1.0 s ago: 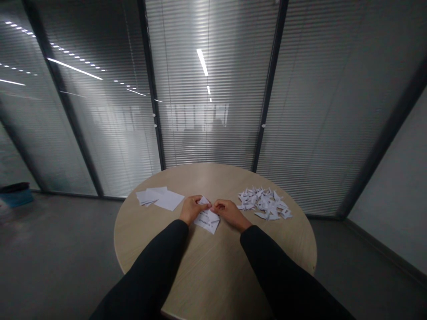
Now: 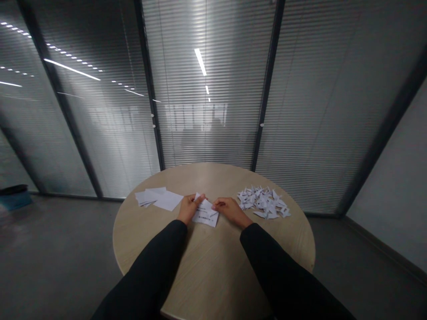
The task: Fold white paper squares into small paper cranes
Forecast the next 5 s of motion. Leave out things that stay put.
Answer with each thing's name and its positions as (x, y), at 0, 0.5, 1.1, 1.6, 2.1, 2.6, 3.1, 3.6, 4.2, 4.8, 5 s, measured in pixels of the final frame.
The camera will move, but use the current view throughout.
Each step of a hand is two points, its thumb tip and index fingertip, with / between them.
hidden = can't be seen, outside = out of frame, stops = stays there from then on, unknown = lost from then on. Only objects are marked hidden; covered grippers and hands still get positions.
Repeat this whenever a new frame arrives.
white origami paper with printed text: (206, 212) (204, 210) (208, 207) (210, 216) (203, 199) (208, 200) (210, 200) stops
left hand: (205, 195)/(206, 201) (202, 193)/(200, 197) (197, 191)/(200, 193) (211, 208)/(209, 211) (202, 197)/(203, 199) (208, 201)/(210, 200) (214, 208)/(215, 205) (214, 206)/(214, 205) (214, 205)/(215, 205) (210, 202)/(207, 200) (206, 196)/(203, 192)
right hand: (212, 207)/(212, 209) (214, 206)/(214, 209) (219, 199)/(219, 203) (216, 201)/(213, 204) (215, 208)/(207, 203) (212, 205)/(212, 205) (214, 203)/(218, 204) (214, 204)/(219, 189) (214, 204)/(219, 186) (217, 201)/(221, 189) (215, 203)/(219, 192)

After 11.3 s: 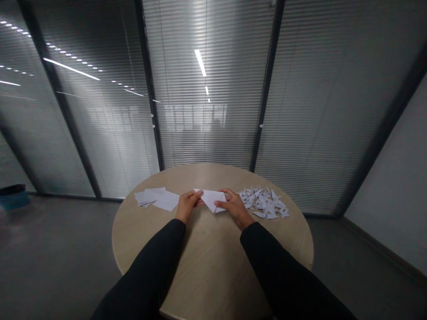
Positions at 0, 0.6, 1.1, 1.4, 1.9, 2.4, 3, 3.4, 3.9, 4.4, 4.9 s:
left hand: (204, 192)/(204, 195) (207, 194)/(208, 197) (208, 193)/(209, 199) (210, 196)/(209, 205) (214, 199)/(212, 207) (210, 195)/(210, 206) (213, 198)/(211, 207) (213, 199)/(212, 207) (216, 201)/(215, 207) (211, 198)/(209, 203) (212, 203)/(209, 209)
right hand: (215, 203)/(218, 193) (214, 202)/(218, 193) (214, 200)/(219, 191) (215, 199)/(220, 191) (217, 197)/(222, 190) (217, 197)/(222, 189) (217, 197)/(223, 189) (217, 196)/(223, 188) (217, 196)/(223, 188) (215, 198)/(219, 191) (215, 199)/(215, 201)

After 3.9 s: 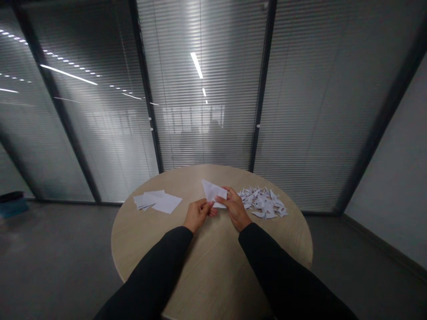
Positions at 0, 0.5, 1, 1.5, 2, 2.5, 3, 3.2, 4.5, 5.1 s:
white origami paper with printed text: (214, 194) (211, 195) (214, 208) (210, 207) (212, 201) (207, 196) (209, 197) (210, 199) (208, 202) (211, 207)
left hand: (214, 202)/(214, 208) (210, 200)/(208, 204) (211, 204)/(208, 211) (206, 198)/(205, 207) (213, 209)/(208, 189) (204, 203)/(204, 189) (204, 200)/(205, 191) (204, 199)/(206, 192) (202, 194)/(203, 200) (205, 197)/(207, 204)
right hand: (216, 197)/(221, 189) (214, 199)/(218, 192) (214, 200)/(214, 202) (212, 202)/(212, 207) (216, 197)/(215, 190) (209, 208)/(215, 185) (215, 202)/(216, 185) (218, 198)/(218, 186) (214, 201)/(213, 195) (213, 202)/(212, 197)

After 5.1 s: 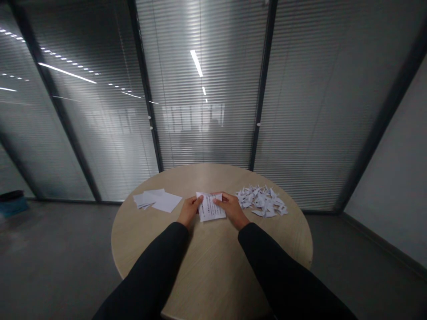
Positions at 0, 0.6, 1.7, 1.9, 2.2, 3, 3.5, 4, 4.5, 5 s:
left hand: (205, 196)/(207, 203) (205, 195)/(210, 197) (206, 195)/(208, 197) (202, 193)/(204, 197) (201, 193)/(203, 197) (213, 208)/(210, 202) (206, 198)/(207, 195) (205, 197)/(204, 193) (207, 199)/(204, 193) (207, 198)/(207, 195)
right hand: (213, 201)/(212, 196) (217, 197)/(216, 193) (215, 199)/(212, 196) (219, 192)/(211, 192) (217, 197)/(212, 193) (214, 200)/(219, 201) (215, 197)/(212, 195) (213, 203)/(211, 196) (210, 204)/(210, 196) (209, 204)/(211, 196)

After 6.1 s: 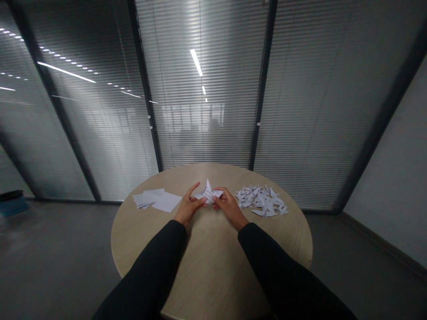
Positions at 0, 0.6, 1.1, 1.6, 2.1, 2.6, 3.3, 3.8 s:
left hand: (207, 199)/(200, 184) (207, 200)/(205, 189) (204, 199)/(202, 187) (202, 195)/(194, 195) (203, 196)/(199, 189) (203, 194)/(202, 192) (204, 196)/(202, 195) (204, 197)/(201, 197)

